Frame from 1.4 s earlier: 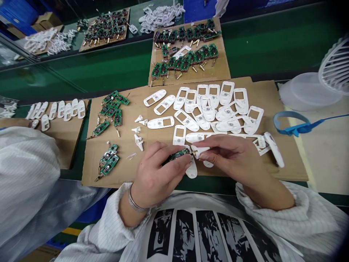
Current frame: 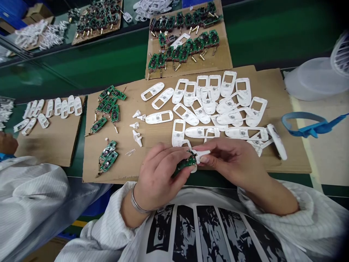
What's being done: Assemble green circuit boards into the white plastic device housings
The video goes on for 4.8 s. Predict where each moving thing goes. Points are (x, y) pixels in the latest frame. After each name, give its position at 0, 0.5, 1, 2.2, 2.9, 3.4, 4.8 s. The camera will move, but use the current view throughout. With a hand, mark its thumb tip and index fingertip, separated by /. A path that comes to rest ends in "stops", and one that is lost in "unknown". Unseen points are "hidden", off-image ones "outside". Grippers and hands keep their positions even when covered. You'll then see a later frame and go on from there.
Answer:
green circuit board: (185, 163) (185, 178) (184, 171) (218, 143) (187, 169) (189, 167) (188, 176)
small white plastic tip: (201, 155) (207, 174) (201, 166) (247, 145) (204, 163) (206, 164) (204, 185)
white plastic housing: (187, 146) (187, 146) (187, 146) (182, 148) (182, 177) (189, 163) (199, 177)
left hand: (192, 167)/(194, 156) (198, 187)/(195, 168) (195, 177)/(192, 162) (183, 156)/(182, 141) (187, 164)/(197, 159) (193, 171)/(199, 159) (196, 182)/(204, 171)
right hand: (196, 157)/(193, 151) (203, 176)/(198, 171) (198, 169)/(189, 162) (230, 151)/(235, 135) (203, 169)/(195, 160) (206, 167)/(197, 158) (204, 179)/(202, 173)

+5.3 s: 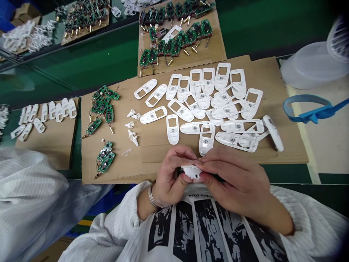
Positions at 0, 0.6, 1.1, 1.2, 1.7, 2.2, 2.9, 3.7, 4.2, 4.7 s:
green circuit board: (181, 171) (181, 143) (181, 144) (187, 145) (182, 143) (177, 141) (166, 118) hidden hidden hidden
small white plastic tip: (194, 174) (167, 132) (165, 133) (171, 143) (192, 174) (166, 124) (171, 105) (151, 120) (156, 122) (157, 124)
white plastic housing: (189, 170) (185, 140) (183, 140) (181, 142) (190, 156) (178, 139) (170, 114) (161, 146) (169, 144) (170, 147)
left hand: (194, 176)/(196, 166) (170, 135)/(167, 135) (166, 137)/(172, 131) (174, 149)/(177, 136) (195, 174)/(192, 167) (173, 134)/(174, 124) (173, 124)/(173, 103) (161, 133)/(172, 116) (166, 131)/(177, 138) (170, 134)/(183, 136)
right hand: (198, 168)/(197, 171) (181, 150)/(188, 148) (180, 152)/(185, 147) (183, 150)/(186, 144) (190, 149)/(186, 143) (178, 153)/(179, 146) (169, 160)/(174, 149) (199, 132)/(202, 134) (169, 133)/(173, 141) (168, 136)/(181, 123)

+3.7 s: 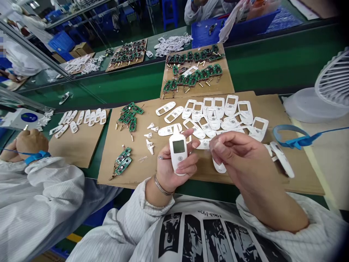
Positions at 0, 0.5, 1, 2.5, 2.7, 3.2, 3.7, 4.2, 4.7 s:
small white plastic tip: (176, 132) (179, 134) (181, 136) (140, 75) (139, 76) (123, 80) (80, 89) stops
white plastic housing: (179, 154) (185, 153) (187, 156) (138, 80) (139, 82) (122, 85) (77, 95) stops
white plastic housing: (190, 71) (190, 71) (190, 71) (190, 71) (190, 71) (190, 71) (188, 70) (193, 49) (164, 111)
left hand: (182, 143)/(191, 131) (186, 142)/(194, 148) (189, 145)/(199, 147) (142, 70)/(138, 72) (143, 75)/(138, 75) (149, 64)/(146, 62) (156, 137)/(164, 127) (138, 145)/(141, 143) (151, 146)/(147, 143)
right hand: (213, 144)/(215, 147) (189, 143)/(191, 150) (187, 146)/(199, 137) (222, 130)/(226, 125) (222, 133)/(225, 128) (221, 130)/(217, 126) (190, 65)/(196, 62) (197, 38)/(201, 38) (162, 113)/(166, 112)

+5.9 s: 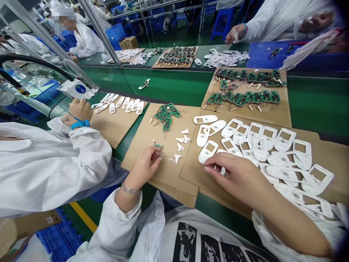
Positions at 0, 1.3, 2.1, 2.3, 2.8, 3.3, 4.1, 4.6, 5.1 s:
green circuit board: (158, 148) (229, 161) (230, 170) (229, 173) (228, 173) (261, 190) outside stops
green circuit board: (162, 152) (162, 152) (162, 152) (162, 152) (162, 152) (162, 152) (158, 149) (159, 149) (220, 163)
left hand: (161, 158)/(161, 152) (216, 164)/(213, 155) (214, 168)/(206, 166) (213, 170)/(204, 166) (213, 169)/(205, 167) (220, 180)/(216, 172) (154, 144)/(151, 143) (162, 152)/(160, 146) (183, 155)/(181, 148)
right hand: (210, 168)/(206, 170) (229, 174)/(232, 151) (235, 168)/(232, 165) (235, 171)/(231, 168) (233, 175)/(231, 172) (244, 191)/(238, 183) unknown

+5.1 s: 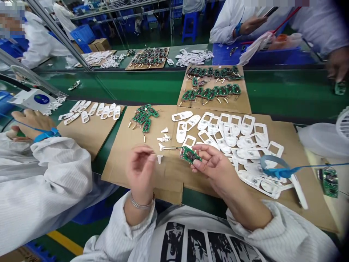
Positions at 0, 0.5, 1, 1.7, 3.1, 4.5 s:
green circuit board: (191, 156) (170, 166) (140, 160) (139, 160) (202, 171) (227, 169)
left hand: (158, 154)/(155, 148) (168, 155)/(178, 155) (135, 149)/(147, 147) (134, 153)/(141, 148) (194, 159)/(200, 162) (249, 176)/(233, 168)
right hand: (192, 161)/(193, 149) (210, 157)/(206, 158) (165, 153)/(161, 154) (165, 144)/(164, 146) (203, 153)/(202, 151) (263, 176)/(258, 165)

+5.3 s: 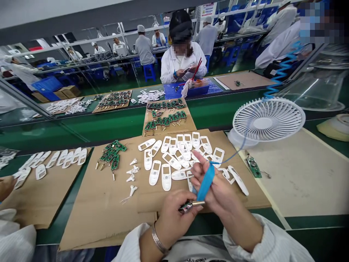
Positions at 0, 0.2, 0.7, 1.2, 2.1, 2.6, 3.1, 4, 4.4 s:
green circuit board: (187, 207) (195, 221) (150, 192) (152, 191) (160, 192) (159, 188) (162, 190) stops
left hand: (200, 205)/(199, 205) (204, 216)/(213, 217) (147, 180)/(163, 179) (144, 191)/(150, 180) (157, 195)/(159, 184) (157, 194)/(155, 182) (159, 192)/(158, 183) (160, 188)/(159, 181) (161, 183)/(160, 180)
right hand: (204, 160)/(190, 150) (191, 168)/(190, 148) (173, 172)/(172, 173) (160, 189)/(162, 188) (166, 185)/(169, 192) (160, 196)/(159, 179) (170, 187)/(168, 192) (169, 183)/(168, 183) (170, 185)/(169, 186)

